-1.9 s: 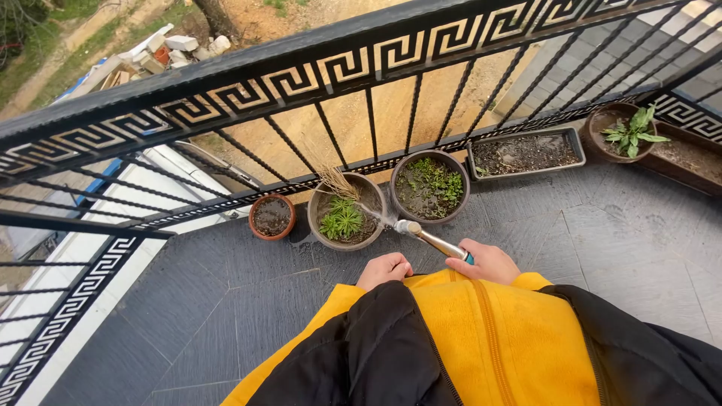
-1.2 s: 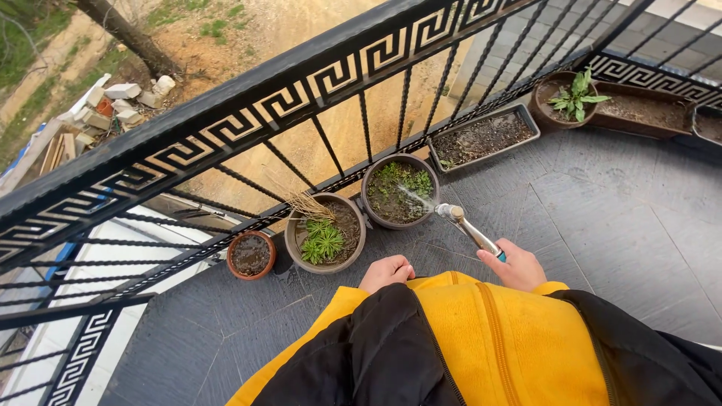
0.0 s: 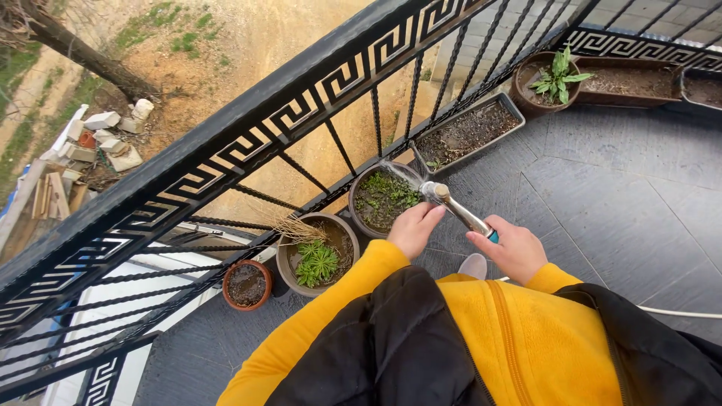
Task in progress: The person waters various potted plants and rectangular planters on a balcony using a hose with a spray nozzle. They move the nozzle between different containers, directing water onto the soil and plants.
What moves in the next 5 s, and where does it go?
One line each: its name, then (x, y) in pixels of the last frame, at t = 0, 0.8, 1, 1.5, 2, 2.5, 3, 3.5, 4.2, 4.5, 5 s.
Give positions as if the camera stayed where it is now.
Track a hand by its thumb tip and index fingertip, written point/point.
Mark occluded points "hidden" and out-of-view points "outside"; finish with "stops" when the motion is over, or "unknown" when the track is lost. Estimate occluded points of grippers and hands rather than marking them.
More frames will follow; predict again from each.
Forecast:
chrome spray nozzle with teal connector and hose: (464, 214) (558, 168) (582, 165) (615, 147) (631, 100) (641, 84) outside outside outside outside outside
left hand: (443, 208)/(440, 215) (552, 155)/(540, 166) (573, 151)/(563, 163) (609, 132)/(595, 146) (629, 82)/(614, 101) (637, 71)/(626, 89) outside/(714, 65) outside outside outside outside
right hand: (470, 235)/(485, 236) (577, 187)/(583, 184) (600, 183)/(607, 182) (626, 160)/(633, 164) (642, 111)/(651, 120) (654, 93)/(663, 103) outside outside outside outside outside

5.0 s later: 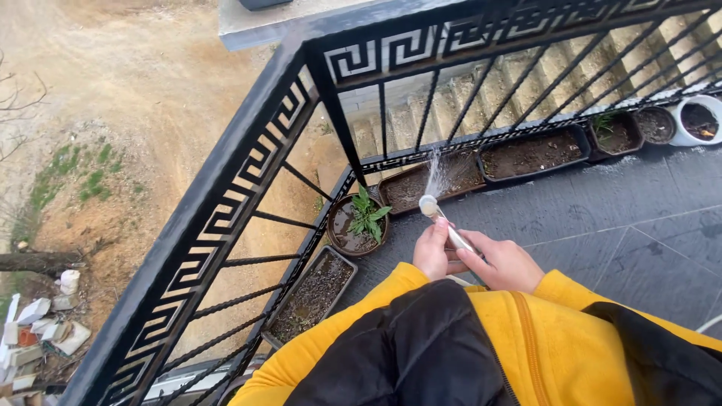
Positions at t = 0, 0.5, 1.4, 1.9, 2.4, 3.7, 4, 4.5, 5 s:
chrome spray nozzle with teal connector and hose: (450, 231) (459, 226) (457, 238) (422, 249) (429, 240) (528, 204) (590, 191) (609, 185) (623, 174)
left hand: (441, 217)/(453, 226) (446, 210)/(460, 219) (443, 222)/(453, 228) (411, 237)/(419, 241) (418, 230)/(427, 237) (520, 191)/(520, 202) (577, 176)/(571, 188) (606, 168)/(597, 181) (620, 159)/(613, 174)
right hand: (460, 251)/(458, 233) (471, 243)/(469, 238) (461, 238)/(452, 237) (427, 253)/(419, 254) (433, 247)/(425, 249) (540, 209)/(525, 207) (614, 191)/(592, 190) (627, 184)/(605, 186) (636, 175)/(617, 178)

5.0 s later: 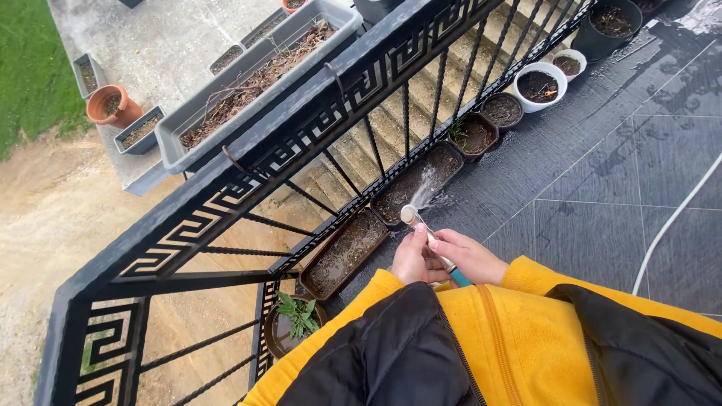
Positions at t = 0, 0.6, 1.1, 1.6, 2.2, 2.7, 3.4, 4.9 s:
chrome spray nozzle with teal connector and hose: (430, 238) (429, 229) (426, 230) (424, 231) (424, 232) (424, 233) (420, 232) (184, 153)
left hand: (420, 227)/(429, 234) (420, 215)/(429, 225) (416, 216)/(427, 226) (414, 216)/(424, 225) (413, 219)/(423, 226) (414, 220)/(422, 227) (410, 219)/(418, 225) (158, 153)/(187, 148)
right hand: (432, 242)/(428, 242) (430, 231)/(424, 234) (432, 230)/(425, 232) (428, 232)/(422, 234) (425, 236)/(420, 236) (428, 235)/(421, 237) (419, 238)/(413, 237) (196, 161)/(210, 155)

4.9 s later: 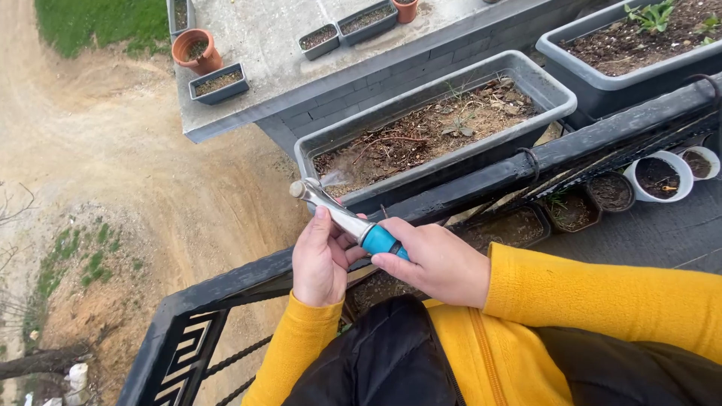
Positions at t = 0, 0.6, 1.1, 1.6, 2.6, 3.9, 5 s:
chrome spray nozzle with teal connector and hose: (350, 220) (364, 220) (404, 198) (427, 187) (378, 208) (444, 176) (483, 167)
left hand: (319, 208)/(342, 203) (331, 211)/(349, 206) (376, 186)/(393, 187) (399, 176)/(415, 180) (351, 201)/(367, 202) (420, 162)/(435, 170) (459, 149)/(476, 162)
right hand: (378, 251)/(379, 232) (404, 244)/(401, 235) (443, 224)/(440, 216) (468, 215)/(460, 209) (421, 234)/(414, 221) (481, 212)/(475, 205) (513, 211)/(514, 184)

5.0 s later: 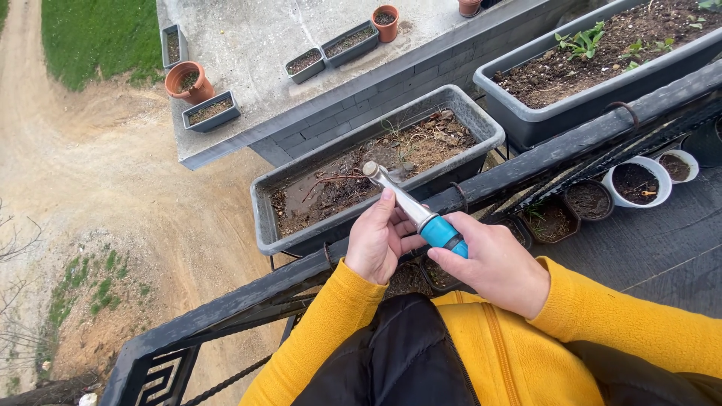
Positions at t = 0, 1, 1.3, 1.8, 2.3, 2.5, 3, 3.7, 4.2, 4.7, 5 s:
chrome spray nozzle with teal connector and hose: (411, 205) (484, 157) (480, 157) (455, 156) (412, 131) (412, 125) (438, 119) (353, 154) (324, 175) (428, 143) (555, 90)
left hand: (388, 189)/(407, 199) (378, 248)/(390, 243) (382, 246)/(394, 240) (398, 217)/(410, 204) (443, 135)/(452, 153) (444, 120)/(453, 139) (455, 125)/(462, 140) (373, 158)/(385, 168) (342, 179)/(357, 187) (454, 147)/(454, 160) (610, 91)/(574, 116)
right hand: (434, 249)/(440, 221) (508, 201)/(515, 213) (502, 202)/(511, 215) (477, 199)/(488, 212) (445, 165)/(451, 181) (443, 150)/(450, 170) (469, 154)/(471, 167) (393, 184)/(402, 193) (368, 201)/(370, 213) (461, 182)/(462, 199) (577, 130)/(575, 146)

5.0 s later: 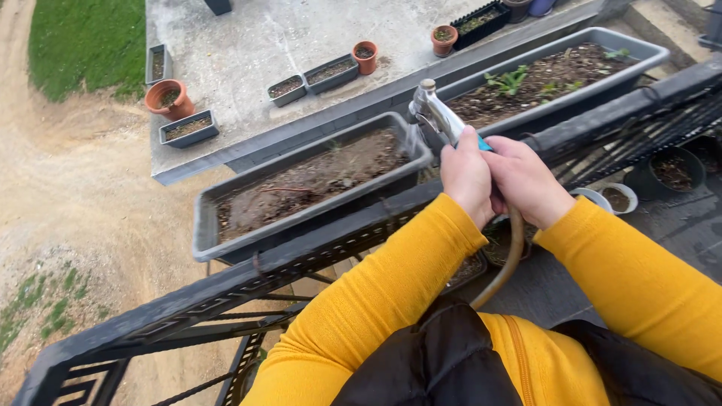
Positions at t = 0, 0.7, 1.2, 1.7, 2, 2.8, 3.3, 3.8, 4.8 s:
chrome spray nozzle with teal connector and hose: (448, 120) (536, 80) (497, 90) (512, 87) (533, 82) (545, 89) (527, 94) (565, 85) (617, 64)
left hand: (477, 122)/(467, 143) (575, 88)/(562, 109) (506, 96)/(518, 105) (527, 75)/(538, 94) (562, 62)/(561, 88) (584, 61)/(562, 97) (568, 68)/(546, 104) (610, 63)/(587, 100) (656, 56)/(657, 72)
right hand: (472, 156)/(470, 169) (557, 117)/(551, 126) (528, 108)/(529, 122) (537, 90)/(508, 75) (550, 94)/(517, 72) (557, 97)/(524, 85) (539, 103)/(510, 90) (577, 92)/(550, 77) (632, 73)/(604, 64)

